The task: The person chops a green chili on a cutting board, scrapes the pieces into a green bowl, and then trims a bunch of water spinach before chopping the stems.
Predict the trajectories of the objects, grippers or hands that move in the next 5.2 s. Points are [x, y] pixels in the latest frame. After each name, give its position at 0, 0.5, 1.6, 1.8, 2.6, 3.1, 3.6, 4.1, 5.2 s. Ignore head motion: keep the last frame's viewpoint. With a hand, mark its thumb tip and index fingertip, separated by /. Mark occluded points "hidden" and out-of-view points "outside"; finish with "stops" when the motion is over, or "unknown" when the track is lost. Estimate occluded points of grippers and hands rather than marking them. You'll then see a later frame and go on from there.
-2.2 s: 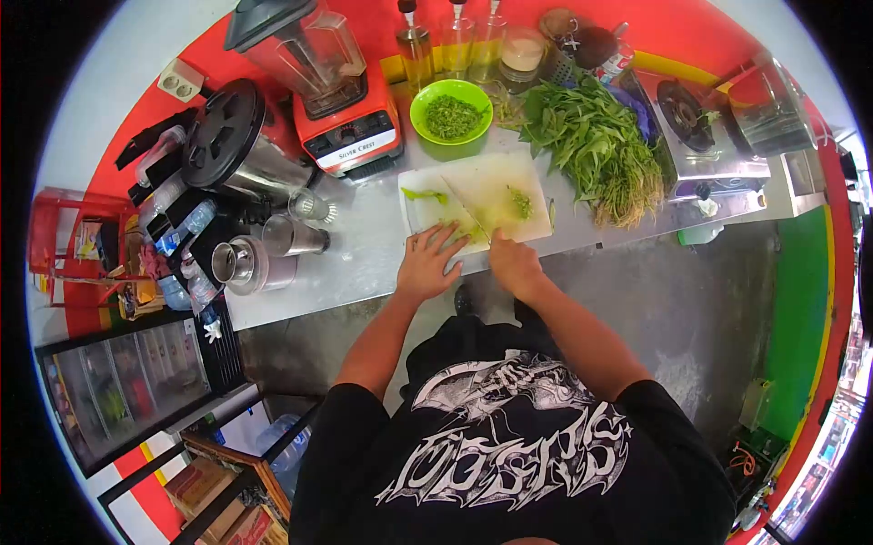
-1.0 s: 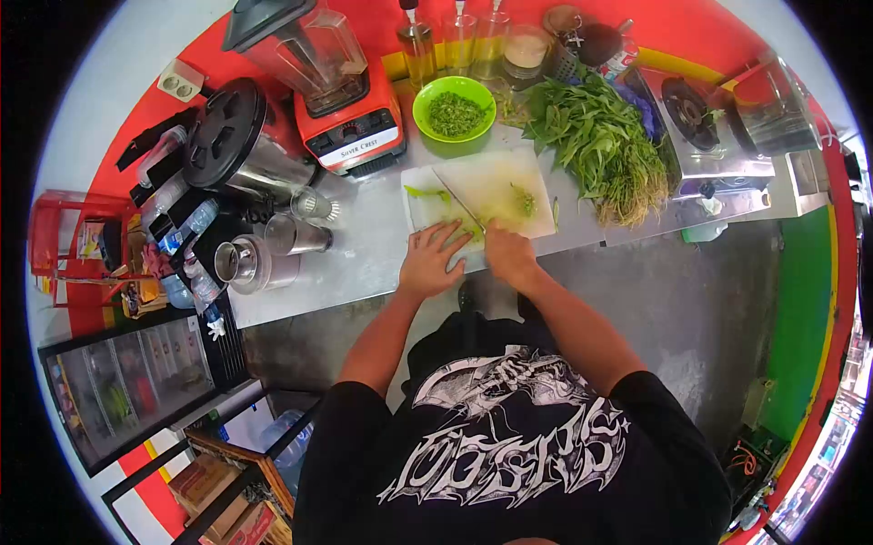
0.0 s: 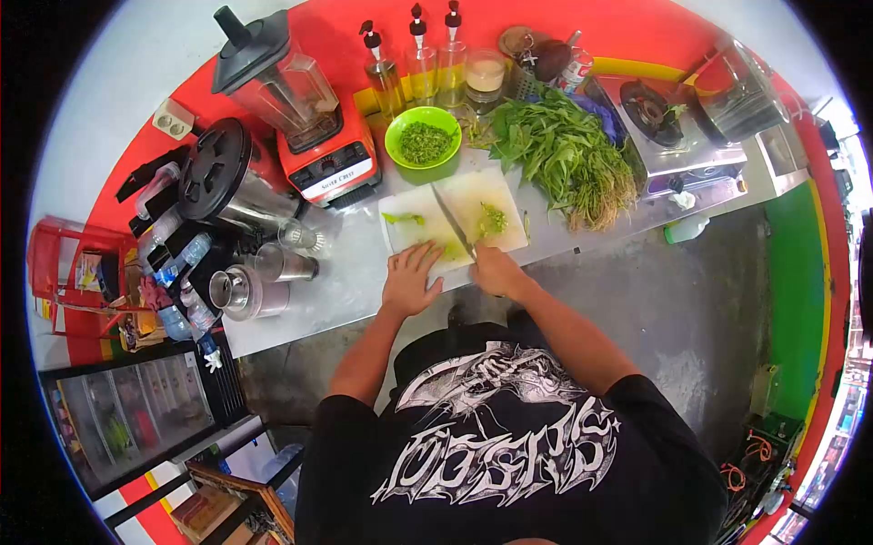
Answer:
kitchen knife: [460, 233] [452, 241] [443, 242] [439, 240] [446, 247] [439, 242] [442, 241] [496, 225] [497, 239]
left hand: [441, 276]/[442, 246] [439, 278]/[441, 253] [439, 277]/[440, 252] [439, 277]/[439, 252] [439, 277]/[438, 252] [439, 277]/[438, 253] [438, 277]/[438, 252] [481, 251]/[476, 229] [406, 232]/[394, 206]
right hand: [476, 260]/[481, 249] [474, 270]/[475, 259] [470, 275]/[470, 259] [466, 271]/[467, 255] [473, 279]/[474, 264] [464, 269]/[468, 257] [461, 271]/[465, 257] [516, 248]/[517, 237] [521, 257]/[522, 250]

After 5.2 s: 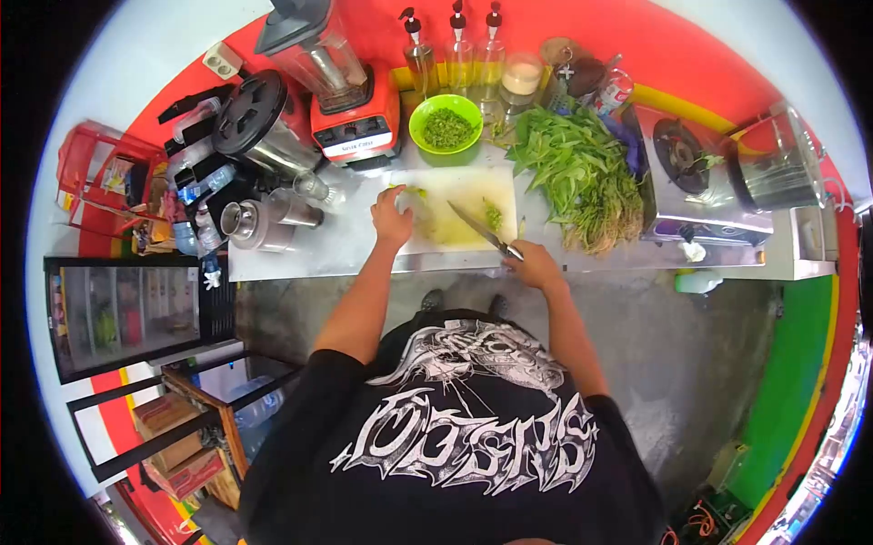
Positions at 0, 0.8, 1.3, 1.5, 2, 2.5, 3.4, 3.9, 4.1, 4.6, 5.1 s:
kitchen knife: [488, 236] [496, 236] [504, 235] [501, 223] [508, 230] [485, 224] [479, 223] [474, 216] [474, 211] [470, 214] [467, 215]
long green chili piece: [409, 189] [395, 197] [367, 228] [386, 216] [448, 222] [448, 222] [442, 224] stops
left hand: [408, 208]/[402, 181] [388, 208]/[387, 205] [369, 229]/[365, 224] [384, 215]/[381, 208] [433, 218]/[433, 215] [436, 229]/[436, 213] [412, 250]/[420, 228] stops
right hand: [506, 258]/[510, 252] [514, 256]/[517, 248] [519, 252]/[522, 247] [521, 243]/[523, 237] [517, 255]/[522, 253] [489, 247]/[497, 245] [481, 251]/[489, 244] [477, 247]/[487, 238] [480, 242]/[490, 228] [476, 241]/[485, 236] [469, 248]/[481, 237]

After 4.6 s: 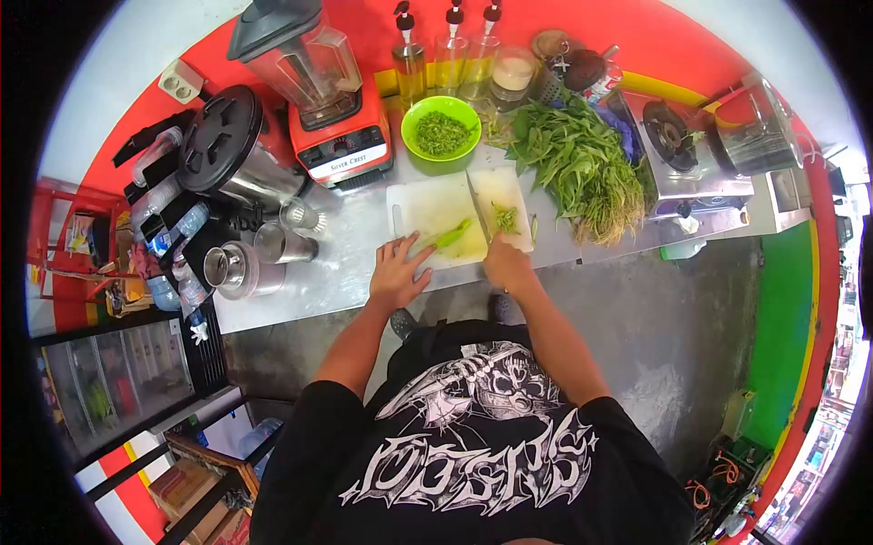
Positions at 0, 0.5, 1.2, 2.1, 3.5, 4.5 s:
kitchen knife: [483, 222] [478, 223] [476, 225] [470, 222] [464, 224] [458, 220]
right hand: [494, 250]/[500, 242] [487, 257]/[495, 244] [487, 258]/[494, 247] [470, 249]/[484, 243] [472, 252]/[477, 242] [462, 244]/[473, 236]

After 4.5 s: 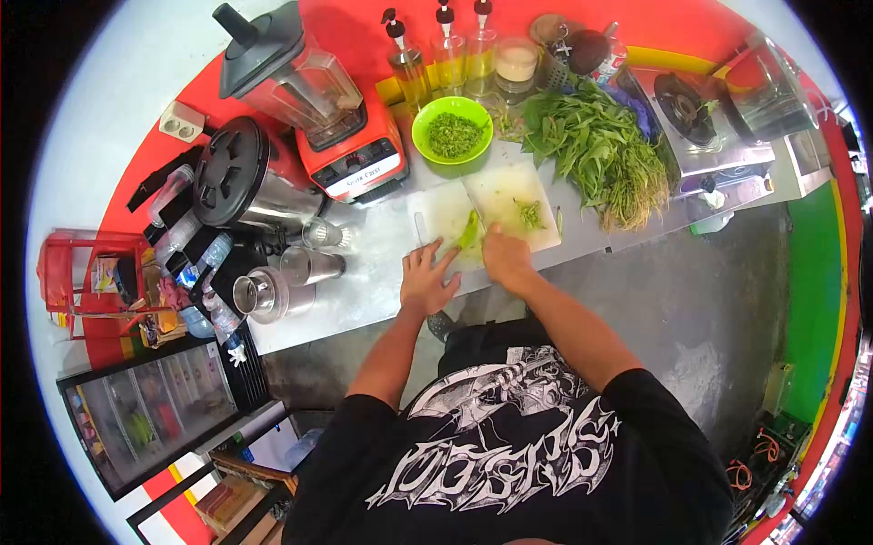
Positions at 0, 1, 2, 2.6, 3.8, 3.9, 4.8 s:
kitchen knife: [482, 221] [504, 223] [512, 236] [512, 240] [497, 230] stops
long green chili piece: [468, 232] [468, 234] [482, 246] [490, 249] [487, 251] [488, 251] [490, 244]
left hand: [456, 274]/[456, 246] [456, 272]/[458, 247] [463, 272]/[469, 252] [456, 281]/[477, 257] [458, 281]/[477, 258] [458, 283]/[477, 261] [490, 258]/[486, 241]
right hand: [488, 244]/[498, 235] [506, 250]/[521, 243] [524, 263]/[535, 250] [525, 271]/[536, 257] [512, 260]/[517, 244] [505, 252]/[517, 242] [508, 259]/[513, 243]

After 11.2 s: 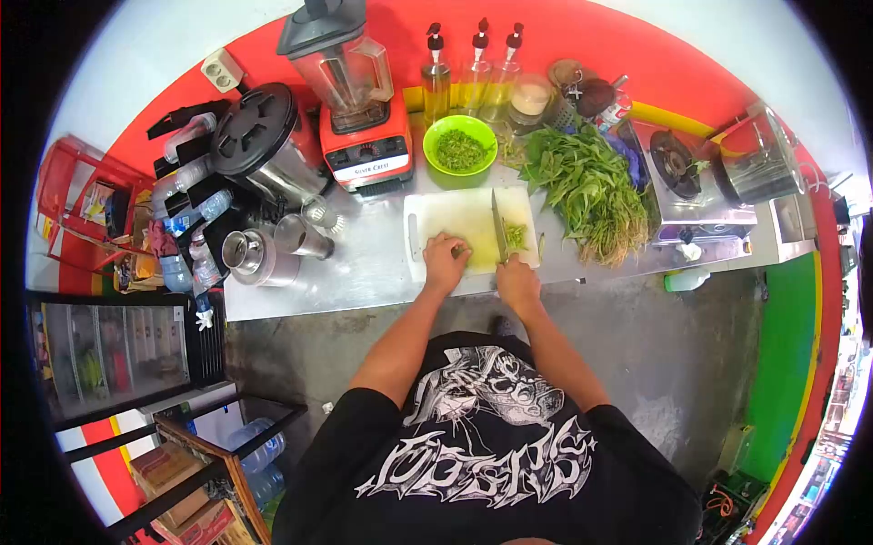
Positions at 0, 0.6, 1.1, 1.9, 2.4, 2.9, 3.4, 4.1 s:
kitchen knife: [501, 238] [472, 246] [469, 244] [469, 249] [465, 244] [467, 244] stops
right hand: [500, 262]/[513, 261] [480, 271]/[490, 263] [481, 276]/[488, 264] [479, 284]/[488, 269] [478, 280]/[485, 265] [480, 278]/[488, 263] [482, 276]/[489, 265] [486, 286]/[491, 271]

